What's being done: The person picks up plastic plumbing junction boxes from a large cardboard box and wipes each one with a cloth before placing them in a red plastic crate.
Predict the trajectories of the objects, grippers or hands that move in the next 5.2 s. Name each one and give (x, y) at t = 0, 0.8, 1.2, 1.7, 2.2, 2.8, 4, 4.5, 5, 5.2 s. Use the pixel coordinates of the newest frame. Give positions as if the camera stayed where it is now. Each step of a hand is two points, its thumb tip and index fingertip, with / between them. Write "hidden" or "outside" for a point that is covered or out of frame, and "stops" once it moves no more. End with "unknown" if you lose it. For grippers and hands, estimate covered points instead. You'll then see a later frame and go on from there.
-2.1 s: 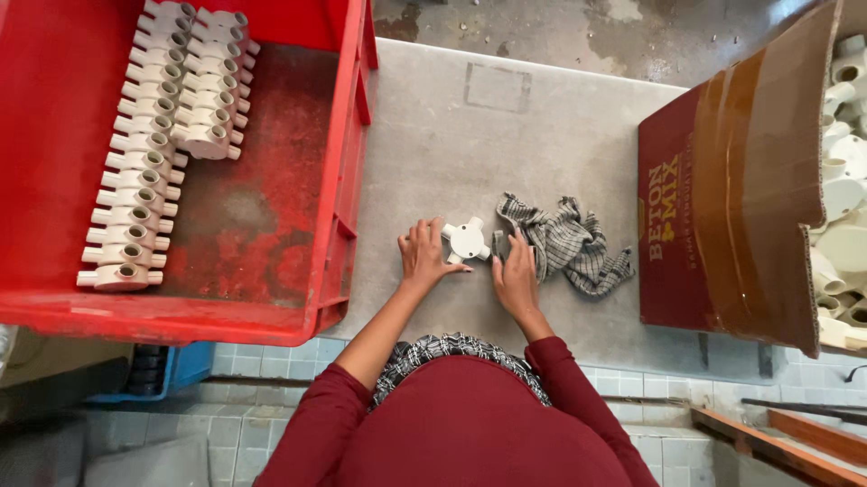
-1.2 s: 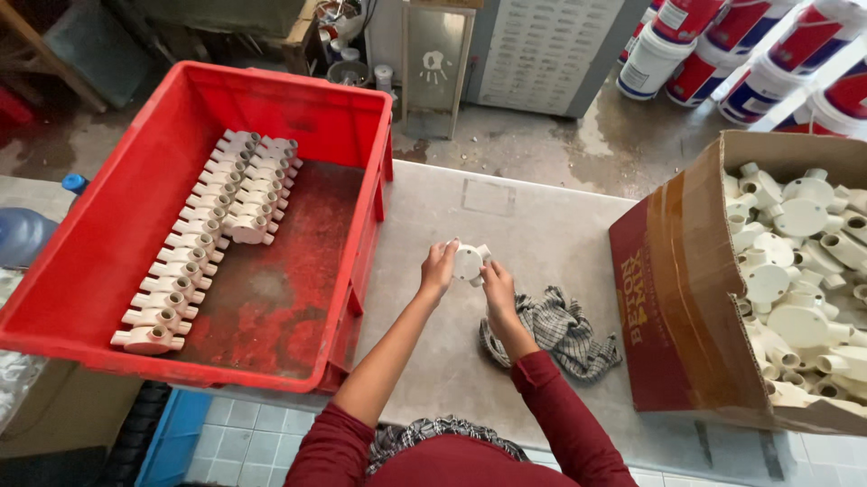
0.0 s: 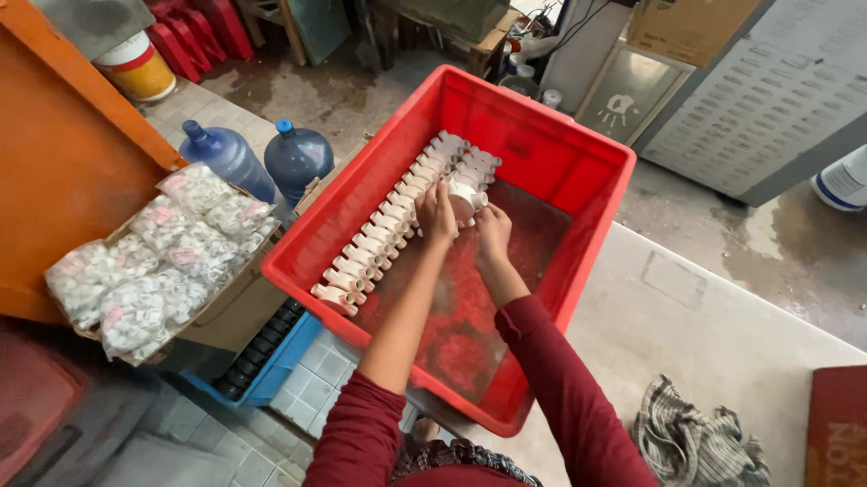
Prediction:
white plastic junction box: (462, 204) (434, 239) stops
left hand: (441, 179)/(443, 179) (392, 190)/(413, 219) (397, 189)/(411, 216) (399, 183)/(414, 217) (404, 186)/(418, 219) (453, 165)/(439, 188) outside outside outside outside
right hand: (479, 212)/(479, 203) (478, 239)/(456, 241) (479, 241)/(455, 243) (473, 236)/(451, 240) (470, 234)/(451, 239) (487, 197)/(495, 193) outside outside outside outside

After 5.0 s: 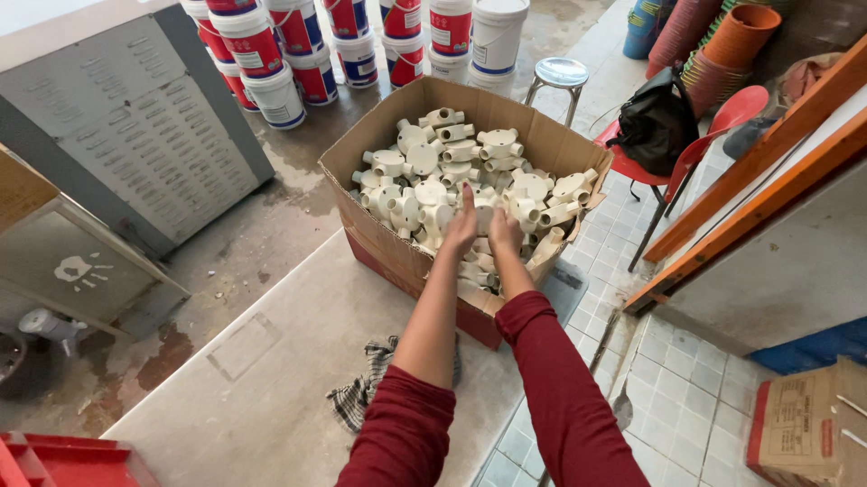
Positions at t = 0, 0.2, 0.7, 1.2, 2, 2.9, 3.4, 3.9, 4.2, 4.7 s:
white plastic junction box: (484, 216) (489, 201) (448, 155) (296, 226) (255, 444) (303, 481) outside outside (308, 480) (300, 484)
black and white checked cloth: (366, 383) (366, 383) (366, 383) (366, 383) (366, 383) (366, 383) (267, 480) outside outside outside
left hand: (469, 179)/(473, 218) (474, 169)/(481, 188) (420, 144)/(441, 142) (272, 261)/(263, 217) (221, 471)/(232, 444) (278, 474)/outside outside outside/(281, 476) outside/(281, 479) outside/(274, 481)
right hand: (494, 206)/(498, 218) (506, 193)/(505, 203) (467, 177)/(473, 154) (335, 256)/(331, 220) (279, 431)/(272, 423) (304, 473)/(314, 472) (352, 464)/(337, 442) (295, 475)/(280, 477) outside (287, 476)/(276, 479)

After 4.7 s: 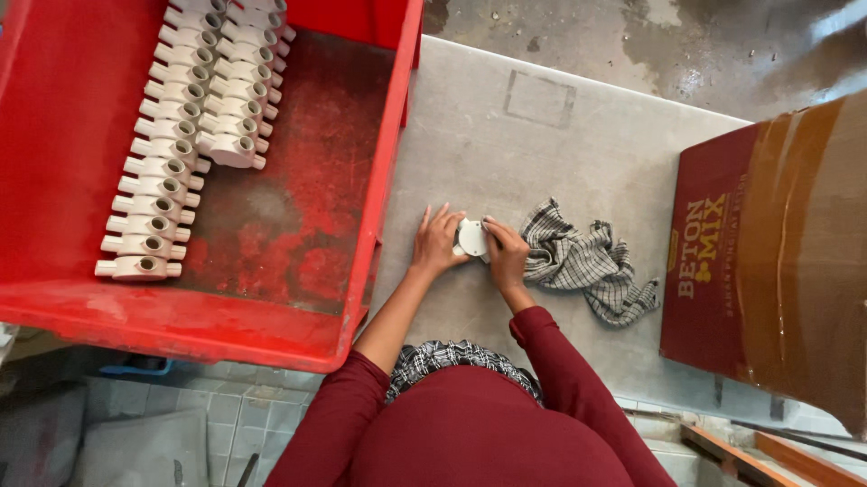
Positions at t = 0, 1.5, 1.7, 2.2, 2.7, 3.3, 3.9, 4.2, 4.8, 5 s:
white plastic junction box: (473, 238) (478, 241) (479, 242) (482, 243) (481, 244) (468, 243) (476, 250) (478, 248) (477, 258) (484, 258)
left hand: (467, 258)/(465, 215) (469, 273)/(469, 220) (469, 271)/(470, 222) (471, 275)/(469, 222) (469, 273)/(469, 223) (467, 274)/(463, 215) (478, 275)/(477, 226) (475, 271)/(475, 226) (479, 280)/(475, 237) (478, 282)/(475, 236)
right hand: (486, 230)/(482, 223) (494, 254)/(486, 244) (472, 258)/(464, 244) (544, 248)/(539, 239) (481, 270)/(471, 263) (470, 227)/(468, 218) (483, 253)/(476, 240) (479, 264)/(470, 254) (482, 258)/(480, 241) (506, 270)/(496, 248)

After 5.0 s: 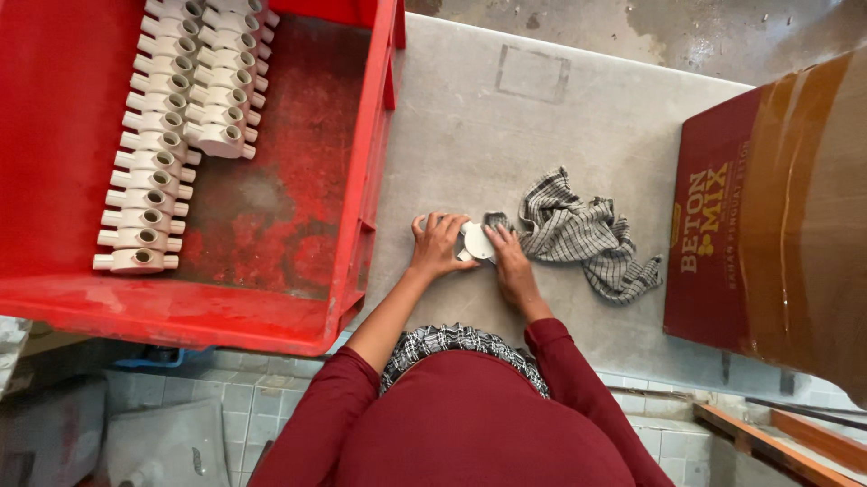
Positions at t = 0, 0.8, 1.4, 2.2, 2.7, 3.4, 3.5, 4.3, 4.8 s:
right hand: (498, 251)/(488, 229) (511, 257)/(502, 241) (473, 263)/(463, 253) (465, 266)/(466, 237) (467, 278)/(467, 240) (489, 236)/(496, 208) (491, 238)/(496, 210) (478, 245)/(471, 232) (525, 237)/(524, 224)

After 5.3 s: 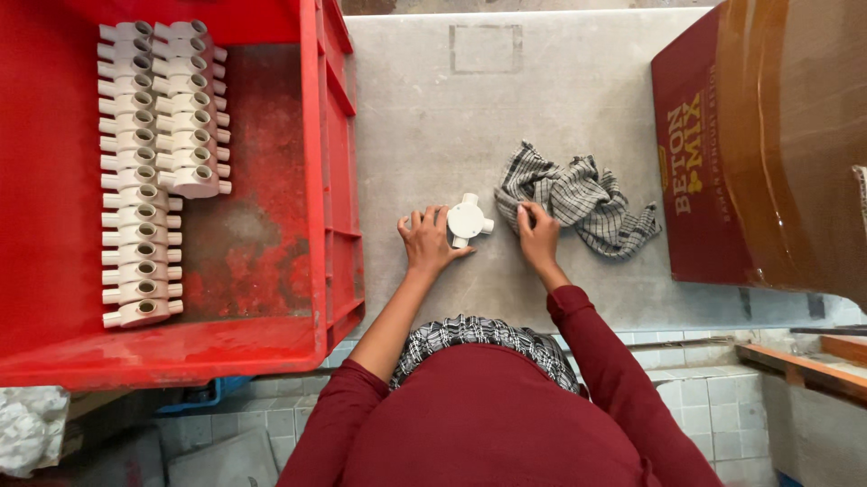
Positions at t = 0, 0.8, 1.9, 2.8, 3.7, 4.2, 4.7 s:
left hand: (468, 252)/(446, 209) (476, 263)/(470, 202) (477, 275)/(477, 221) (480, 272)/(475, 222) (483, 259)/(466, 210) (473, 270)/(476, 218) (475, 273)/(474, 219)
right hand: (521, 207)/(517, 203) (525, 233)/(523, 223) (488, 226)/(486, 204) (494, 237)/(491, 213) (491, 212)/(497, 205) (477, 234)/(478, 210) (476, 234)/(469, 210)

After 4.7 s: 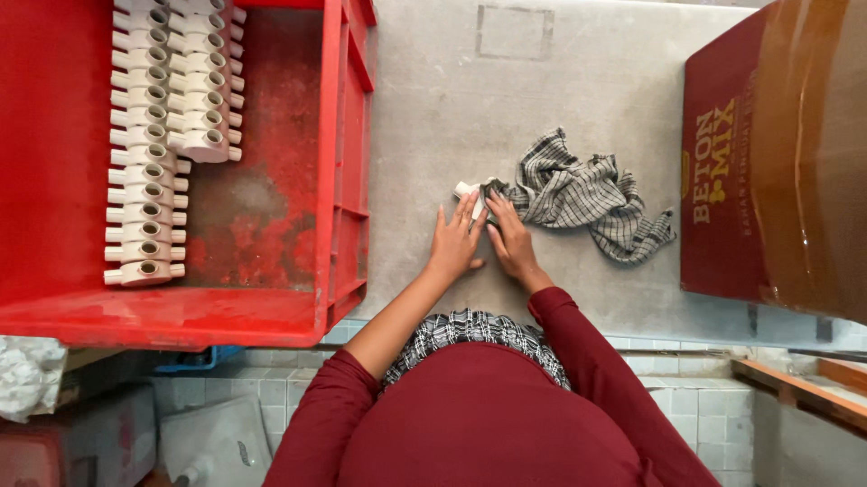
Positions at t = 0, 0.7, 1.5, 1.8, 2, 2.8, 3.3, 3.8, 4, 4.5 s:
white plastic junction box: (473, 200) (479, 199) (477, 198) (481, 197) (481, 198) (491, 202) (484, 207) (463, 219) stops
left hand: (483, 264)/(488, 209) (483, 254)/(488, 209) (475, 221)/(462, 196) (474, 220)/(465, 176) (480, 225)/(481, 170) (491, 234)/(495, 178) (495, 237)/(478, 175) (460, 249)/(445, 200) stops
right hand: (488, 225)/(483, 199) (499, 220)/(492, 215) (487, 217)/(494, 193) (505, 235)/(495, 215) (518, 197)/(519, 189) (527, 229)/(521, 211) (538, 207)/(537, 201) (461, 251)/(455, 228) (480, 241)/(470, 221) (466, 209)/(458, 191)

